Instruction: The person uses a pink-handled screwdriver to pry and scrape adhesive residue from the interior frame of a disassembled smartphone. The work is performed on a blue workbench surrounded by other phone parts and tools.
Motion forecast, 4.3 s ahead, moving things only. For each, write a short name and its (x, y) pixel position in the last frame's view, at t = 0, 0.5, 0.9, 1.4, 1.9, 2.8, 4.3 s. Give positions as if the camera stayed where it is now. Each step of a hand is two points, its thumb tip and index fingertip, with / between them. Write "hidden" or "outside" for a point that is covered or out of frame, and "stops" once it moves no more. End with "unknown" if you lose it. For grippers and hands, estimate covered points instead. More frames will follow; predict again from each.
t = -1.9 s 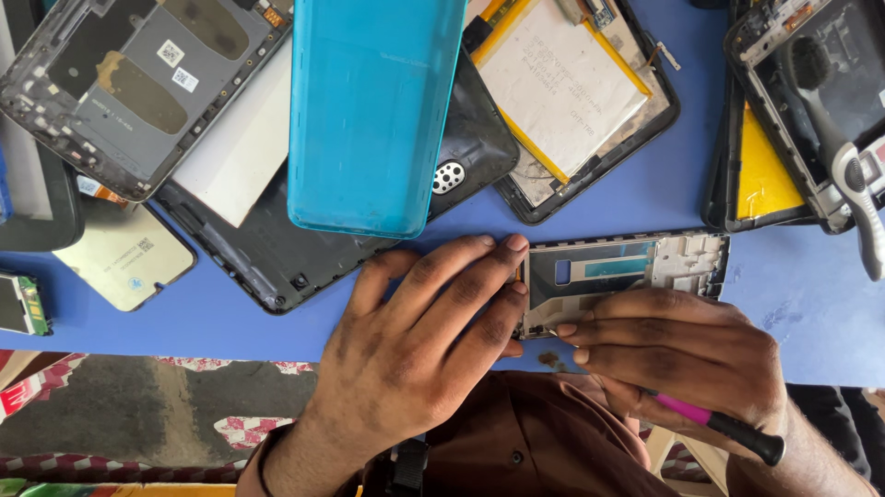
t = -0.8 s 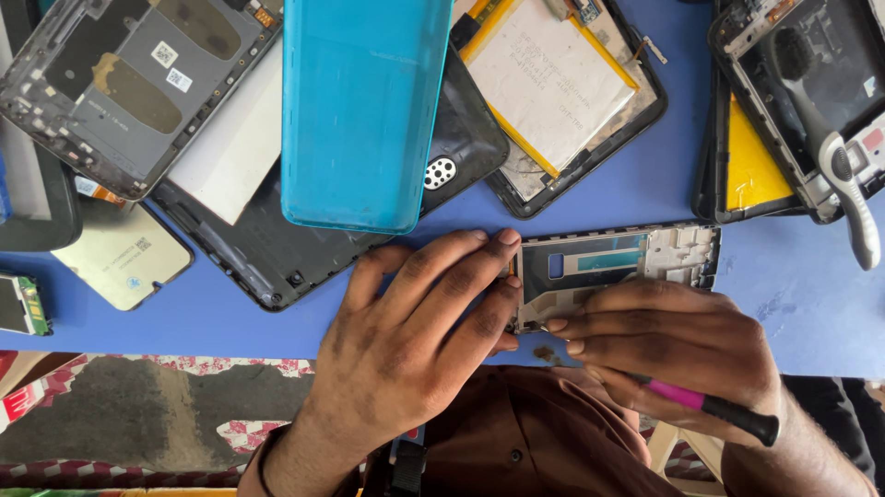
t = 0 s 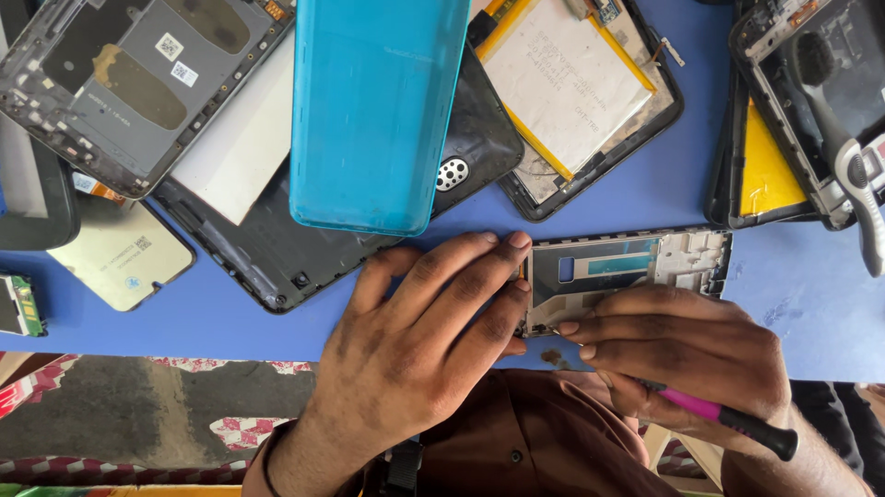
right hand: (578, 348)/(589, 342) (575, 365)/(587, 347) (571, 374)/(578, 351) (584, 374)/(587, 345) (582, 383)/(593, 357) (571, 365)/(585, 349) (578, 369)/(583, 337)

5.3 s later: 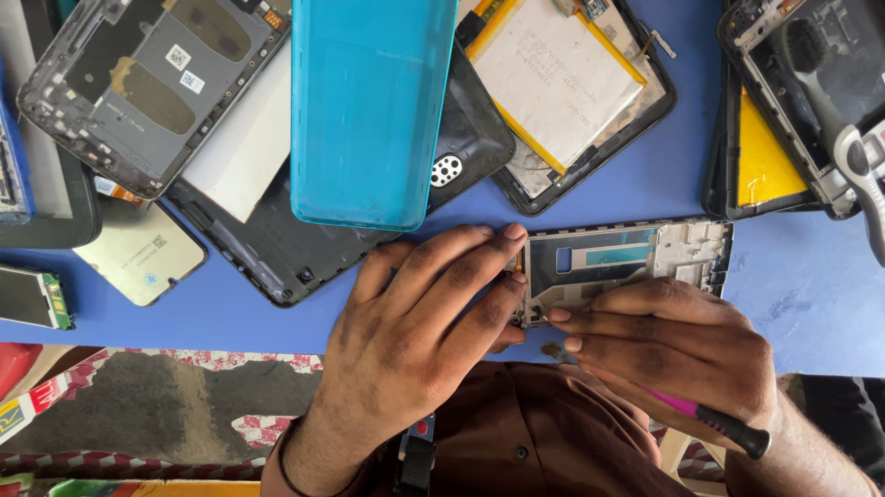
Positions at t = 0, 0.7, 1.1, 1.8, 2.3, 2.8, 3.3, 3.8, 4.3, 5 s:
pink-handled screwdriver: (655, 393) (691, 383) (743, 397) (678, 388) (664, 365) (650, 361) (649, 363) (648, 364) (647, 367) (654, 379)
left hand: (530, 335)/(513, 280) (531, 336)/(513, 280) (548, 344)/(544, 305) (562, 331)/(540, 319) (552, 332)/(535, 318) (550, 323)/(533, 309) (555, 323)/(524, 317) (549, 325)/(524, 317) (548, 324)/(526, 313) (499, 350)/(470, 349)
right hand: (566, 368)/(580, 338) (596, 365)/(609, 335) (662, 398)/(655, 337) (598, 392)/(626, 335) (580, 381)/(607, 311) (575, 380)/(596, 317) (565, 380)/(594, 319) (564, 376)/(592, 322) (562, 377)/(590, 326) (580, 358)/(593, 328)

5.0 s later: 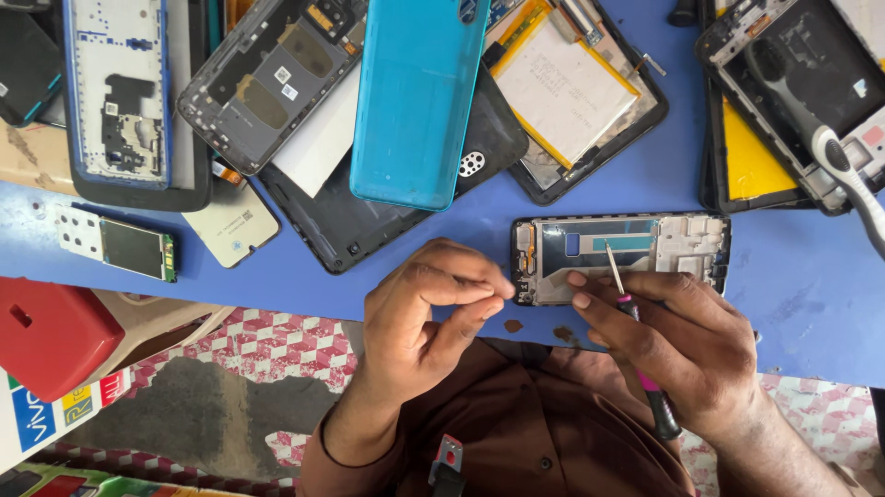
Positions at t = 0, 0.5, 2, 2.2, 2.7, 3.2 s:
pink-handled screwdriver: (639, 342) (662, 367) (829, 357) (842, 352) outside outside
left hand: (501, 298)/(477, 290) (418, 364)/(414, 352) (459, 249)/(455, 223) (451, 245)/(447, 224) (447, 253)/(443, 233) (446, 265)/(444, 243)
right hand: (578, 330)/(584, 294) (611, 331)/(593, 305) (811, 343)/(771, 296) (829, 333)/(784, 296) outside outside

